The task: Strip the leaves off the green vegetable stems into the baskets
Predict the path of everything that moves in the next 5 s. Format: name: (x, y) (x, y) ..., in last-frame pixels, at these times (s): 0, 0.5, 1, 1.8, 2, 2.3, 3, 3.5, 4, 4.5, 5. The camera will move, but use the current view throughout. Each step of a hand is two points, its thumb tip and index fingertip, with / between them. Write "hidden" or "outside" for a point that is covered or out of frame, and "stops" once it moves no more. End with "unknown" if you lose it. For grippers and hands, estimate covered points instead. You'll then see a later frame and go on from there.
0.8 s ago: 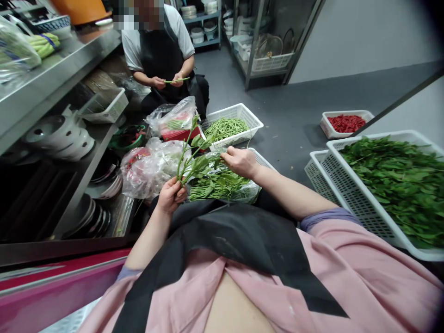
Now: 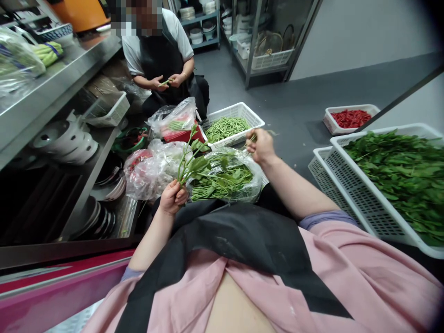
bunch of leafy green stems: (189, 164) (193, 163) (202, 162) (200, 165) (202, 162) (203, 163) (191, 163) (186, 160) (186, 161) (140, 170) (135, 171)
left hand: (181, 184)/(184, 186) (180, 182)/(185, 185) (186, 184)/(191, 189) (187, 188)/(192, 190) (188, 188)/(193, 190) (189, 188)/(191, 192) (180, 182)/(185, 185) (177, 179)/(182, 184) (177, 181)/(182, 184) (147, 186)/(151, 186) (138, 183)/(143, 183)
right hand: (252, 127)/(252, 134) (253, 125)/(249, 121) (217, 143)/(215, 137) (262, 117)/(262, 116) (241, 140)/(239, 138) (226, 143)/(229, 147) (258, 134)/(261, 136) (238, 150)/(235, 155) (232, 163)/(233, 162) (202, 114)/(207, 120) (166, 144)/(165, 143)

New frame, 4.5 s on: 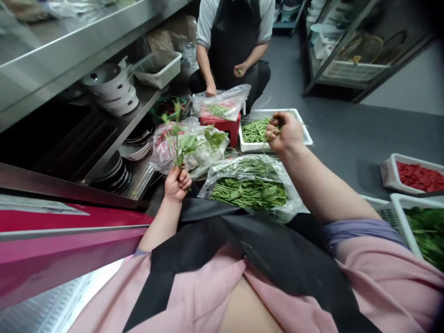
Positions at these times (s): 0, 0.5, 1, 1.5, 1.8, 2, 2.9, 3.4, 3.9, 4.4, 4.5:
bunch of leafy green stems: (178, 145) (171, 143) (188, 143) (181, 143) (183, 144) (172, 141) (223, 162) (239, 163) (242, 158) (260, 173) (260, 173)
left hand: (178, 164)/(184, 166) (171, 157)/(176, 159) (186, 162)/(189, 164) (182, 162)/(186, 163) (182, 163)/(185, 164) (178, 162)/(181, 162) (223, 178)/(220, 173) (235, 176)/(233, 177) (247, 177)/(240, 177) (257, 182)/(253, 183) (255, 181)/(253, 182)
right hand: (273, 109)/(274, 117) (209, 125)/(208, 124) (217, 138)/(218, 141) (222, 132)/(226, 134) (217, 128)/(218, 131) (222, 99)/(217, 106) (243, 168)/(244, 172) (276, 173)/(274, 178) (258, 190)/(257, 194) (260, 187)/(256, 188) (261, 187)/(257, 188)

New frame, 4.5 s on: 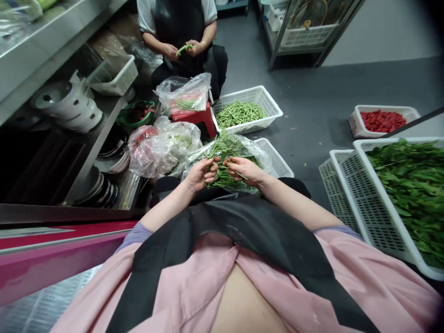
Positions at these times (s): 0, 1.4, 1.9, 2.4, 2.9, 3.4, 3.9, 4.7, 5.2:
bunch of leafy green stems: (221, 152) (209, 158) (210, 148) (216, 149) (217, 147) (218, 148) (208, 136) (218, 146) (207, 138)
left hand: (218, 159)/(218, 161) (214, 162)/(216, 165) (214, 164)/(214, 167) (210, 162)/(211, 167) (199, 157)/(205, 164) (205, 159)/(209, 167) (210, 164)/(204, 164) (214, 167)/(208, 167) (210, 160)/(206, 159)
right hand: (223, 163)/(223, 165) (213, 164)/(218, 167) (229, 155)/(230, 160) (282, 139)/(290, 134) (234, 155)/(230, 154) (230, 159)/(230, 160) (242, 152)/(238, 154) (227, 174)/(227, 175) (233, 160)/(231, 159)

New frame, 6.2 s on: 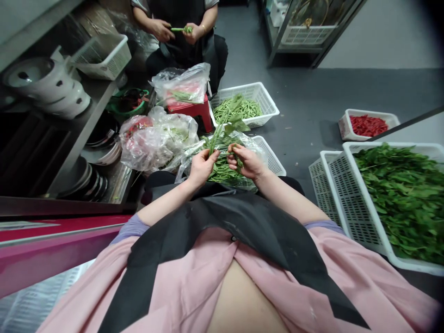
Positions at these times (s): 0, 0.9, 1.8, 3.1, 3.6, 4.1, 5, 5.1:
bunch of leafy green stems: (221, 138) (212, 123) hidden (226, 139) (212, 135) (212, 125) (173, 101) (169, 99)
handful of green leaves: hidden hidden hidden (248, 181) (256, 182) (252, 186) (259, 166) (258, 164)
right hand: (229, 150)/(230, 151) (232, 150)/(230, 152) (235, 147)/(227, 147) (224, 158)/(223, 162) (224, 163)/(229, 168) (228, 159)/(233, 164) (257, 138)/(258, 143) (254, 139)/(256, 142)

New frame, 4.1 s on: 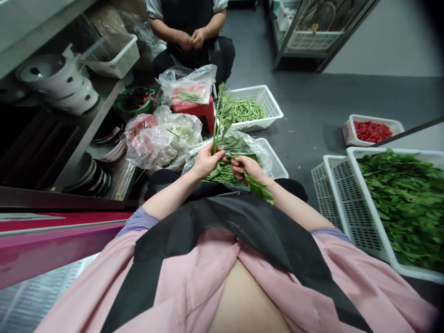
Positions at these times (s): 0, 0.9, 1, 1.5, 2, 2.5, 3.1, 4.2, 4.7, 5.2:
bunch of leafy green stems: (219, 125) (182, 100) (178, 98) (235, 143) (231, 150) (228, 133) (234, 126) (252, 140) (245, 153) (242, 152)
handful of green leaves: (257, 187) (264, 167) (263, 165) (272, 129) (257, 162) (268, 170) (249, 180) hidden (267, 161) (273, 161)
right hand: (233, 159)/(238, 164) (264, 140)/(264, 144) (261, 140)/(262, 143) (263, 144)/(256, 136) (256, 159)/(253, 155) (270, 148)/(270, 152) (239, 163)/(239, 164) unknown

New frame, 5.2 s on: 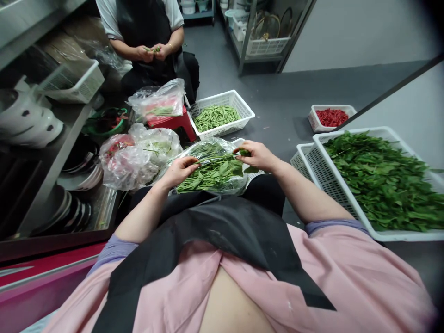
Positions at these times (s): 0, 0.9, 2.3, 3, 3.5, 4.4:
bunch of leafy green stems: (216, 159) (211, 164) (208, 167) hidden hidden hidden
handful of green leaves: (246, 162) (247, 182) (235, 183) (272, 150) (251, 166) hidden
right hand: (236, 158)/(234, 155) (222, 164)/(224, 165) (213, 173)/(216, 175) (271, 140)/(271, 139) (260, 145)/(259, 142) (214, 196)/(210, 193)

